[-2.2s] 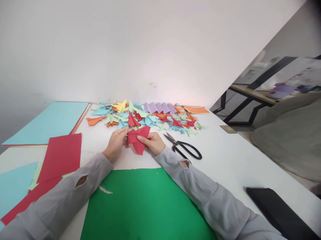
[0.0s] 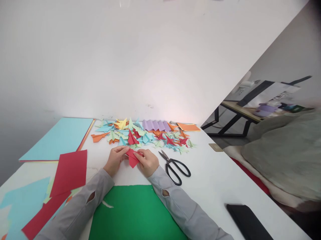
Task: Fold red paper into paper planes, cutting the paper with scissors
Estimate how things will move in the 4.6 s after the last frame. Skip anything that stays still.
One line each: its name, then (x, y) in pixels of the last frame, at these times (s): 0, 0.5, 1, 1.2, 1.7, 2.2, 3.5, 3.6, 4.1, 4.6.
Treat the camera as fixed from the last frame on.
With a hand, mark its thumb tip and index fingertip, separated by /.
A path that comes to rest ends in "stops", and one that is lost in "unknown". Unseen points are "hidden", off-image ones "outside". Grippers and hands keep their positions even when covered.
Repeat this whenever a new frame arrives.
red folded paper plane: (133, 158) (132, 148) (138, 153) (138, 153) (140, 152) (138, 153) (137, 155) (138, 154) (131, 154) (135, 162)
left hand: (130, 148)/(130, 148) (128, 148)/(126, 141) (133, 152)/(134, 150) (133, 151)/(133, 149) (136, 152)/(135, 146) (133, 150)/(133, 146) (134, 150)/(132, 146) (134, 151)/(133, 147) (128, 145)/(127, 145) (137, 154)/(134, 148)
right hand: (139, 157)/(132, 152) (144, 147)/(143, 142) (138, 153)/(136, 150) (139, 153)/(137, 149) (142, 152)/(142, 148) (140, 153)/(140, 149) (140, 152)/(140, 151) (140, 152)/(140, 152) (135, 159)/(136, 146) (136, 156)/(138, 156)

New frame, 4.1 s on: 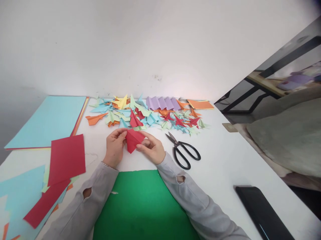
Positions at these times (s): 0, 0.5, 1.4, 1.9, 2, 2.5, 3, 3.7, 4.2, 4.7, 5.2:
red folded paper plane: (133, 139) (138, 149) (143, 143) (139, 137) (140, 137) (139, 141) (140, 140) (141, 146) stops
left hand: (128, 130)/(127, 129) (140, 140)/(136, 133) (142, 142)/(139, 127) (138, 138)/(135, 129) (138, 137)/(135, 130) (139, 139)/(137, 134) (137, 140)/(137, 133) (140, 139)/(139, 137) (135, 134)/(137, 136) (139, 137)/(136, 139) (138, 137)/(134, 137)
right hand: (138, 145)/(138, 130) (140, 142)/(141, 141) (146, 135)/(146, 134) (144, 138)/(143, 134) (144, 138)/(142, 135) (143, 140)/(142, 135) (143, 140)/(143, 135) (142, 140)/(143, 139) (143, 137)/(144, 138) stops

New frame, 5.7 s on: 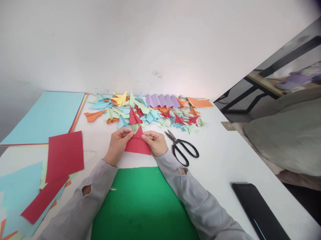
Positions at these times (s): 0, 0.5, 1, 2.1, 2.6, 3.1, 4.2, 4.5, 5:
red folded paper plane: (138, 143) (139, 144) (139, 145) (139, 145) (138, 146) (139, 148) (137, 151) stops
left hand: (136, 132)/(133, 134) (139, 135)/(135, 134) (141, 137)/(135, 135) (140, 137)/(136, 135) (143, 142)/(138, 136) (143, 144)/(140, 136) (141, 139)/(138, 141) (142, 141)/(138, 144) (135, 135)/(133, 143)
right hand: (141, 136)/(141, 135) (141, 136)/(140, 136) (139, 136)/(141, 143) (140, 136)/(145, 145) (138, 140)/(149, 148) (139, 140)/(150, 149) (136, 144)/(149, 149) (135, 147)/(148, 150) (138, 142)/(145, 150)

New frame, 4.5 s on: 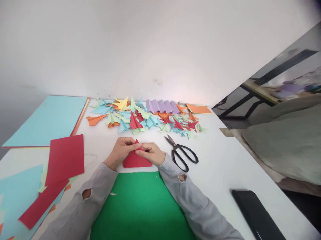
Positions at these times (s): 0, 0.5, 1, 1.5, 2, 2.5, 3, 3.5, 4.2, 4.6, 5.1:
red folded paper plane: (136, 157) (138, 157) (140, 155) (140, 144) (146, 141) stops
left hand: (143, 145)/(138, 148) (136, 139)/(134, 147) (141, 141)/(138, 148) (139, 139)/(137, 138) (140, 140)/(138, 139) (143, 149)/(142, 135) (143, 145)/(142, 138) (142, 142)/(139, 138) (141, 142)/(140, 142) stops
right hand: (135, 151)/(148, 154) (139, 146)/(145, 155) (141, 143)/(143, 153) (141, 142)/(141, 141) (141, 142)/(140, 139) (143, 141)/(143, 141) (146, 139)/(140, 139) (140, 142)/(141, 143) stops

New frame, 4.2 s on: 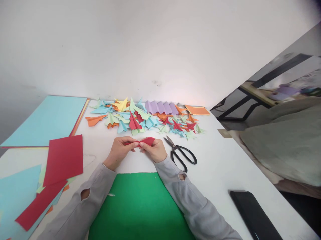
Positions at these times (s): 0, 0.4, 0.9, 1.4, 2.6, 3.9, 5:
red folded paper plane: (144, 142) (145, 143) (145, 143) (143, 141) (143, 143) (141, 144) (135, 144)
left hand: (141, 143)/(139, 143) (141, 144)/(138, 145) (141, 142)/(139, 144) (143, 144)/(139, 141) (140, 142)/(137, 144) (142, 143)/(140, 144) (137, 139)/(134, 137)

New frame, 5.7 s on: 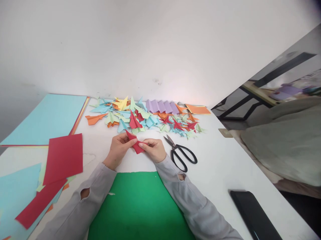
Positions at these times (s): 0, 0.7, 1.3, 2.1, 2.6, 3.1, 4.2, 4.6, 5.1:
red folded paper plane: (135, 143) (135, 143) (136, 145) (137, 147) (138, 146) (139, 145) (144, 139) (144, 139) (139, 146)
left hand: (138, 139)/(136, 137) (137, 139)/(135, 138) (139, 141)/(136, 140) (140, 142)/(138, 142) (141, 141)/(138, 142) (142, 140)/(137, 147) (143, 147)/(141, 151) (143, 147)/(138, 153) (142, 142)/(139, 145)
right hand: (138, 144)/(138, 147) (138, 143)/(139, 147) (139, 144)/(139, 146) (137, 145)/(137, 145) (138, 145)/(138, 145) (140, 143)/(140, 144) (144, 138)/(145, 140) (145, 138)/(145, 140) (140, 144)/(142, 146)

